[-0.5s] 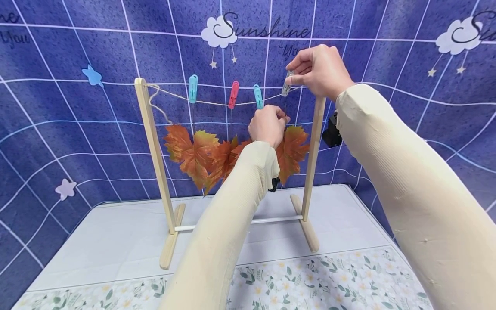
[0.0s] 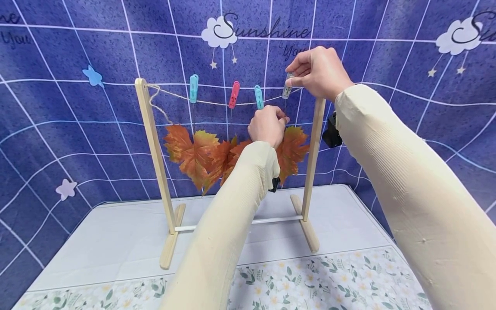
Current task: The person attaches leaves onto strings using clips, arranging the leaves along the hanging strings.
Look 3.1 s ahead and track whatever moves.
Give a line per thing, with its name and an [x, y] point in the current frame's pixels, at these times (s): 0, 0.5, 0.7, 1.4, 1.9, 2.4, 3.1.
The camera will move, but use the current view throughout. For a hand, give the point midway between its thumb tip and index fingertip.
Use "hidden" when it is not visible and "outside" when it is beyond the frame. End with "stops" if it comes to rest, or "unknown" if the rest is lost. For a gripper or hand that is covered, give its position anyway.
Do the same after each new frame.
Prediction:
orange and yellow maple leaf: [291, 151] [290, 150] [290, 151] [290, 150] [287, 147] [287, 149] [283, 159]
left hand: [282, 118] [281, 118] [281, 118] [280, 118] [279, 117] [279, 120] [271, 127]
right hand: [281, 79] [282, 79] [281, 78] [281, 79] [281, 75] [281, 79] [277, 94]

